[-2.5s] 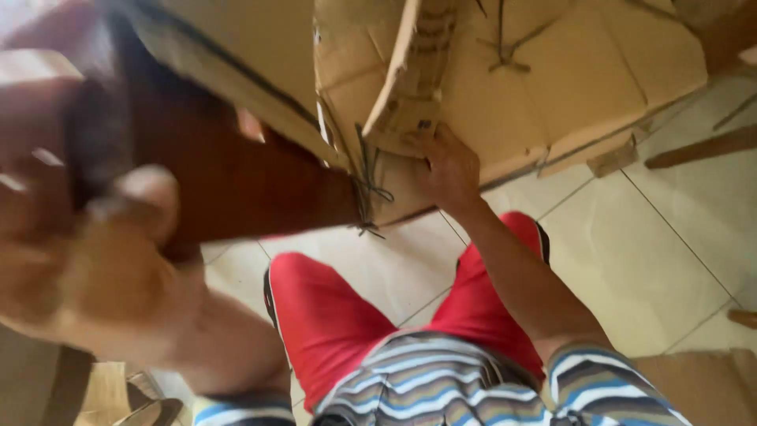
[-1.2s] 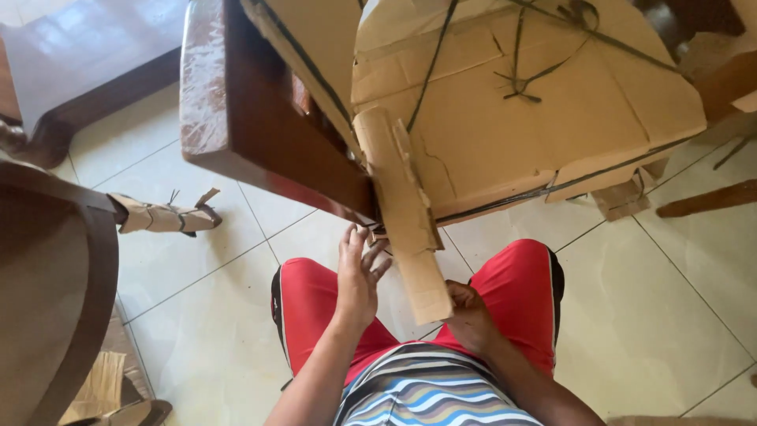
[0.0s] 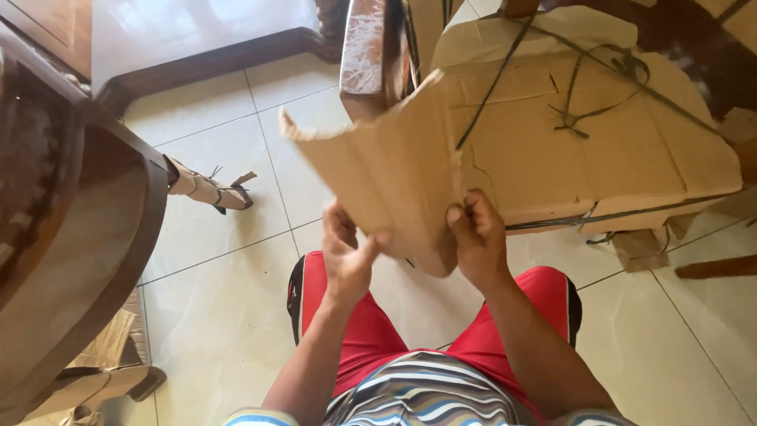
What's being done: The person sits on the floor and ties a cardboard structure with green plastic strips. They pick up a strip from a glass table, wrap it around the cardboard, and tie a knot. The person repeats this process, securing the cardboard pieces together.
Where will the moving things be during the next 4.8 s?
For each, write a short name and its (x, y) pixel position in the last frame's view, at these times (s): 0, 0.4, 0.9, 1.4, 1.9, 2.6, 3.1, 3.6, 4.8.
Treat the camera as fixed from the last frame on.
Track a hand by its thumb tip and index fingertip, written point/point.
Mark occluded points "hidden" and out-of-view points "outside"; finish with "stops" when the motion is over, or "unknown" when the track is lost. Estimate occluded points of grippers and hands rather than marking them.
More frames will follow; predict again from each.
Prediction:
folded brown cardboard piece: (384, 178) (391, 141) (375, 146) (375, 146) (374, 146) (374, 143) (368, 142) (373, 139) (384, 136)
dark green plastic strip: (572, 97) (572, 97) (575, 93) (553, 114) (536, 122) (571, 136) (600, 159) (589, 160) (484, 219)
left hand: (387, 236)/(357, 201) (423, 176)/(382, 151) (413, 154)/(375, 161) (418, 161)/(379, 150) (415, 164)/(377, 153) (413, 160)/(375, 162) (412, 167)/(372, 151) (413, 157)/(356, 147) (447, 192)/(446, 165)
right hand: (453, 210)/(455, 216) (434, 180)/(436, 170) (570, 130)/(593, 102) (492, 200)/(493, 195) (514, 202)/(516, 185) (479, 167)/(484, 153) (501, 154)/(500, 138) (503, 166)/(511, 163) (473, 170)/(452, 158)

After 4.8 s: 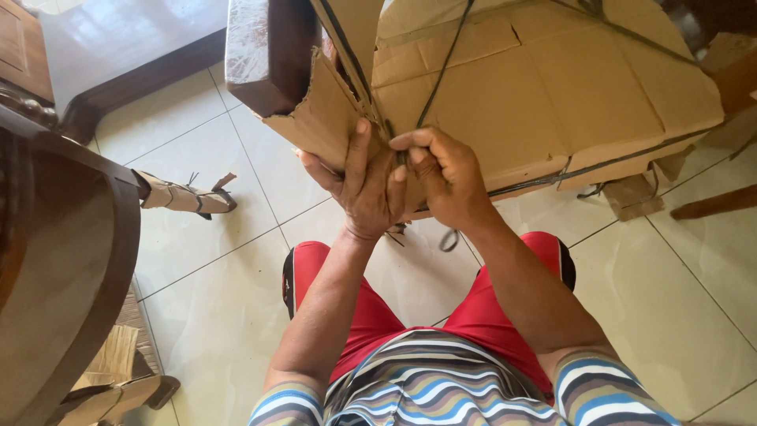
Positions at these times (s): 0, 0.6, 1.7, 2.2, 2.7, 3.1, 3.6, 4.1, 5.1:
folded brown cardboard piece: (324, 122) (320, 119) (326, 120) (315, 131) (331, 114) (322, 116) (295, 138) (298, 137) (325, 128)
dark green plastic strip: (432, 195) (429, 174) hidden hidden hidden hidden hidden (271, 98) (287, 219)
left hand: (399, 171)/(396, 142) (388, 164)/(381, 164) (352, 175)/(368, 154) (326, 186)/(310, 169) (285, 117)/(292, 99) (282, 73)/(305, 55) (275, 79)/(304, 63) (266, 84)/(290, 97) (280, 171)/(288, 191)
right hand: (417, 145)/(395, 135) (415, 164)/(418, 157) (349, 82)/(333, 80) (291, 173)/(311, 89) (313, 140)/(327, 90) (282, 155)/(297, 87) (269, 162)/(285, 80) (265, 167)/(296, 79) (300, 140)/(323, 95)

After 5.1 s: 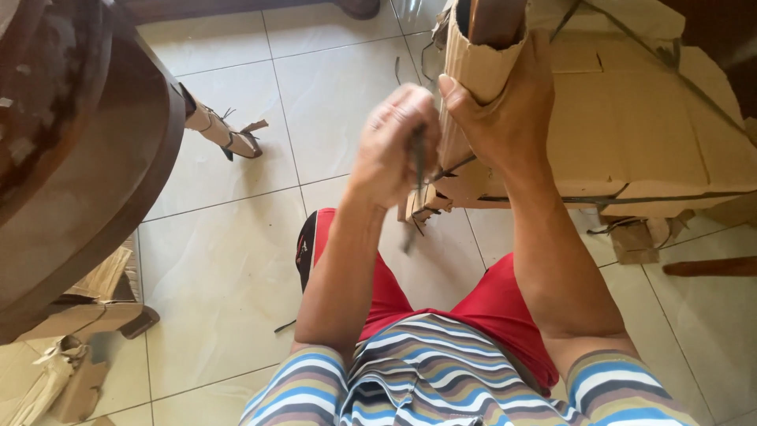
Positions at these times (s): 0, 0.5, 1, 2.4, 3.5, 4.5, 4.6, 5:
dark green plastic strip: (418, 154) (475, 151) (486, 134) (482, 111) (460, 118) (467, 123) stops
left hand: (432, 103)/(429, 126) (476, 133)/(455, 159) (481, 138)/(479, 162) (477, 147)/(475, 131) (461, 120)/(463, 114) (469, 137)/(470, 120) (471, 135)/(473, 116) (481, 127)/(479, 91)
right hand: (450, 81)/(493, 43) (546, 51)/(502, 86) (527, 157)/(535, 139) (505, 104)/(490, 128) (510, 117)/(490, 125) (496, 147)/(500, 151) (507, 158)/(514, 162) (503, 156)/(486, 174)

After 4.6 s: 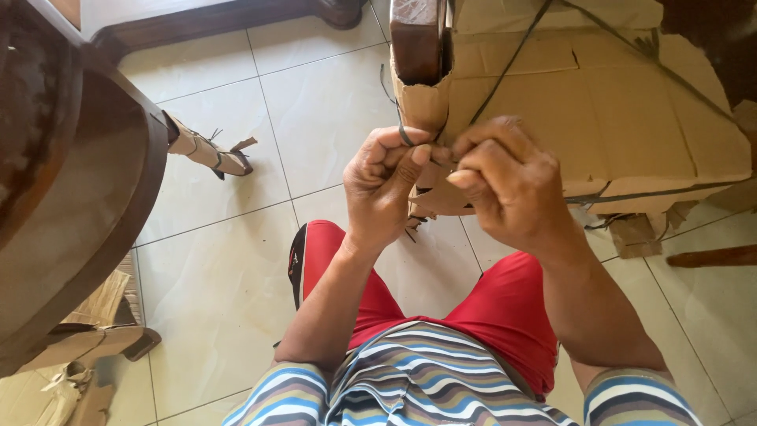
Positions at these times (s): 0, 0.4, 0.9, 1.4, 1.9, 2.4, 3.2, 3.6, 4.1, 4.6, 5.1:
folded brown cardboard piece: (422, 109) (422, 109) (424, 107) (421, 79) stops
dark green plastic strip: (416, 142) (426, 140) (429, 143) (429, 142) (431, 138) (421, 118) (413, 110) (420, 111) (413, 113) (410, 115) (409, 117)
left hand: (424, 153)/(424, 134) (430, 146)/(424, 111) (426, 150)/(419, 118) (422, 148)/(417, 121) (429, 137)/(424, 108) (421, 148)/(390, 148) (368, 66)/(353, 114) (411, 124)/(408, 127) (426, 145)/(411, 143) (410, 143)/(415, 145) (413, 138)/(410, 136)
right hand: (452, 177)/(467, 178) (464, 168)/(452, 187) (435, 194)/(440, 184) (425, 202)/(441, 170) (531, 158)/(492, 167) (595, 14)/(550, 52) (466, 92)/(478, 106) (460, 144)/(437, 129) (431, 167)/(418, 123) (437, 153)/(397, 121) (443, 145)/(400, 127)

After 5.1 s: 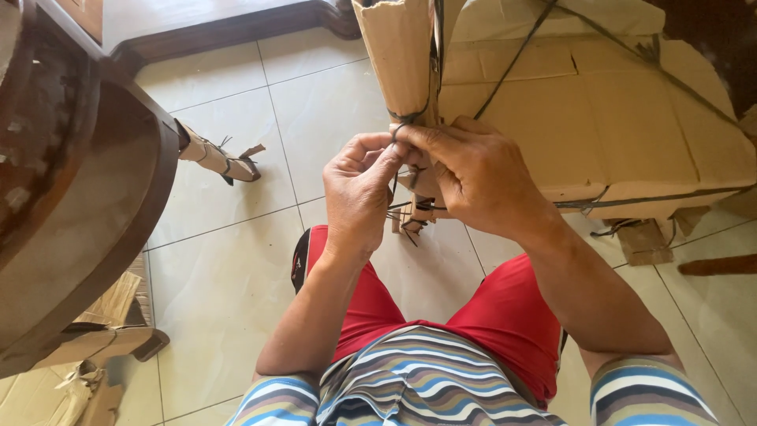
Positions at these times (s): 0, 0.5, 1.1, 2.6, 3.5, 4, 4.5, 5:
dark green plastic strip: (405, 121) (397, 121) (403, 121) (424, 121) (406, 125) stops
left hand: (407, 140)/(405, 138) (397, 152)/(398, 148) (396, 159)/(373, 151) (396, 152)/(405, 146) (444, 181)/(381, 150) (440, 186)/(361, 145) (428, 197)/(384, 171) (382, 240)/(361, 205)
right hand: (435, 145)/(392, 128) (417, 149)/(402, 134) (424, 130)/(409, 130) (480, 74)/(468, 100) (448, 202)/(451, 161) (492, 207)/(495, 179) (520, 240)/(518, 218) (533, 251)/(535, 234)

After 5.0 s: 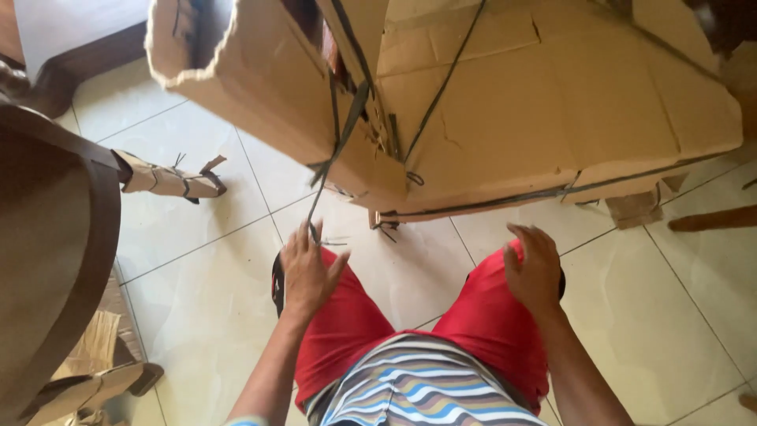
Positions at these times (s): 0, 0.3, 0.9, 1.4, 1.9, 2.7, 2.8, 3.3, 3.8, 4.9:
left hand: (348, 254)/(321, 219) (327, 284)/(309, 266) (365, 394)/(359, 378) (162, 283)/(180, 275) outside outside outside outside outside outside
right hand: (507, 244)/(509, 226) (538, 275)/(534, 261) (519, 407)/(503, 395) (611, 158)/(591, 138) outside outside outside outside outside outside

